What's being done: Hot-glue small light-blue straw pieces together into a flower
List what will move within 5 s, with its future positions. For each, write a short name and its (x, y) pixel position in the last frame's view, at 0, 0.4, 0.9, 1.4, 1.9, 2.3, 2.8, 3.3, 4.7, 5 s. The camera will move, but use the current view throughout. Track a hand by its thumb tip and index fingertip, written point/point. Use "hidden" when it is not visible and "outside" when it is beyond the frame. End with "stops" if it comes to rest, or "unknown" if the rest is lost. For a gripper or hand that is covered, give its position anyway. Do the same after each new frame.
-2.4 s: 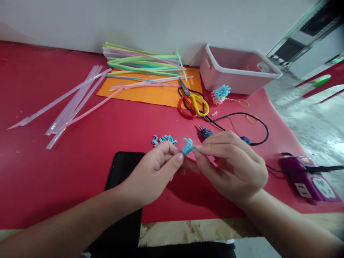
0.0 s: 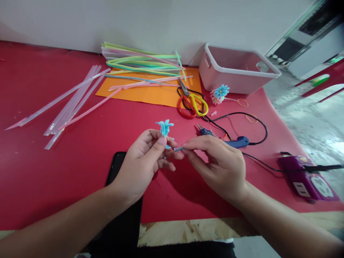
light-blue flower on a thin wire stem: (165, 128) (168, 130) (166, 128) (175, 135) (184, 145) (185, 146) (188, 148) (202, 178) (181, 141) (190, 147)
small curved light-blue straw piece: (179, 149) (183, 148) (185, 150) (191, 149) (188, 149) (188, 149) hidden hidden hidden hidden
left hand: (172, 137)/(164, 141) (173, 138)/(166, 143) (171, 137)/(165, 143) (179, 144)/(172, 149) (191, 153)/(180, 160) (194, 154)/(183, 161) (194, 157)/(182, 163) (188, 172)/(193, 176) (190, 154)/(181, 157) (192, 158)/(184, 162)
right hand: (188, 150)/(182, 152) (190, 151)/(185, 151) (185, 156)/(183, 150) (196, 149)/(191, 149) (197, 150)/(190, 151) (197, 150)/(191, 150) (198, 153)/(194, 151) (199, 180)/(189, 158) (195, 149)/(196, 158) (192, 153)/(189, 150)

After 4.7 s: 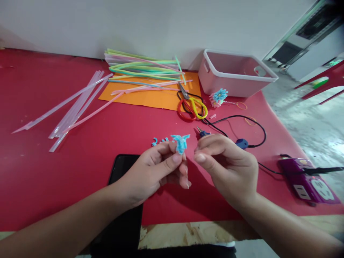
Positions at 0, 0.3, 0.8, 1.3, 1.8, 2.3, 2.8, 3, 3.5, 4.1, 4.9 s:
light-blue flower on a thin wire stem: (181, 143) (190, 150) (191, 154) (179, 141) (179, 138) (177, 138) (174, 139) (171, 139) (180, 145) hidden hidden
left hand: (190, 156)/(180, 160) (192, 160)/(184, 164) (197, 164)/(186, 169) (186, 156)/(178, 159) (188, 159)/(175, 155) (185, 158)/(171, 154) (185, 155)/(170, 154) (183, 154)/(168, 153) (189, 152)/(175, 156) unknown
right hand: (194, 151)/(195, 160) (191, 155)/(188, 152) (191, 160)/(187, 158) (194, 152)/(187, 152) (200, 148)/(193, 145) (201, 144)/(192, 144) (197, 146)/(198, 147) (209, 135)/(208, 146) (268, 34)/(248, 71) unknown

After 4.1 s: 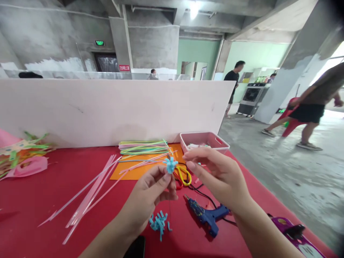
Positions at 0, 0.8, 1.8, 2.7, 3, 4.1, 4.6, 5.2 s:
light-blue flower on a thin wire stem: (170, 166) (178, 179) (177, 190) (170, 191) (174, 192) (181, 201) (183, 212) (172, 175)
left hand: (174, 174)/(169, 180) (178, 187)/(173, 197) (182, 196)/(181, 196) (173, 196)/(170, 193) (176, 197)/(168, 192) (179, 207)/(175, 208) (179, 217)/(181, 223) (171, 183)/(167, 180)
right hand: (189, 163)/(184, 158) (187, 179)/(185, 178) (186, 197)/(181, 197) (182, 204)/(179, 208) (179, 199)/(178, 199) (189, 205)/(180, 212) (186, 213)/(181, 223) (176, 181)/(174, 185)

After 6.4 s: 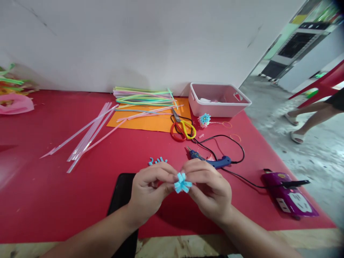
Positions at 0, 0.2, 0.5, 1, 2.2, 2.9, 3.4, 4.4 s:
light-blue flower on a thin wire stem: (182, 183) (182, 186) (181, 184) (182, 179) (193, 175) (193, 182) (183, 180) (180, 172)
left hand: (183, 185)/(179, 188) (181, 183)/(179, 189) (183, 184)/(175, 180) (184, 181)/(179, 183) (178, 194)/(196, 181) (180, 196)/(190, 184) (179, 180)/(183, 180) (178, 175)/(177, 173)
right hand: (186, 184)/(182, 184) (185, 186)/(181, 185) (185, 184)/(179, 182) (186, 179)/(182, 180) (194, 178)/(190, 176) (191, 181)/(190, 182) (185, 185)/(184, 185) (185, 179)/(191, 174)

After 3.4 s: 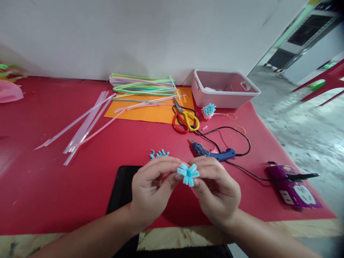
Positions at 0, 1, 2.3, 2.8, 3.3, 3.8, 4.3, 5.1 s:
light-blue flower on a thin wire stem: (188, 173) (185, 165) (186, 158) (184, 161) (186, 164) (181, 156) (185, 164) (189, 171)
left hand: (184, 174)/(189, 174) (183, 168)/(181, 167) (179, 162)/(184, 160) (176, 163)/(180, 168) (173, 163)/(184, 164) (181, 159)/(181, 175) (184, 165)/(179, 180) (180, 166)/(190, 169)
right hand: (190, 179)/(190, 179) (190, 173)/(197, 167) (188, 168)/(187, 167) (186, 169)/(186, 170) (193, 172)/(188, 173) (193, 169)/(194, 161) (195, 170)/(191, 171) (192, 179)/(198, 177)

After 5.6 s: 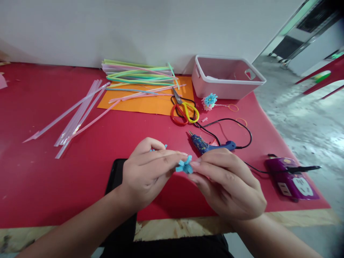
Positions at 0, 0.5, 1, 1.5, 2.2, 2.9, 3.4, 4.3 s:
left hand: (179, 162)/(191, 162) (177, 160)/(187, 166) (187, 165)/(191, 165) (196, 175)/(188, 186) (191, 181)/(184, 201) (182, 166)/(183, 176) (188, 172)/(184, 188) (197, 178)/(191, 197)
right hand: (192, 171)/(190, 169) (192, 164)/(189, 161) (191, 158)/(191, 161) (196, 171)/(193, 166) (199, 176)/(193, 181) (196, 168)/(192, 169) (199, 169)/(201, 163) (197, 172)/(195, 174)

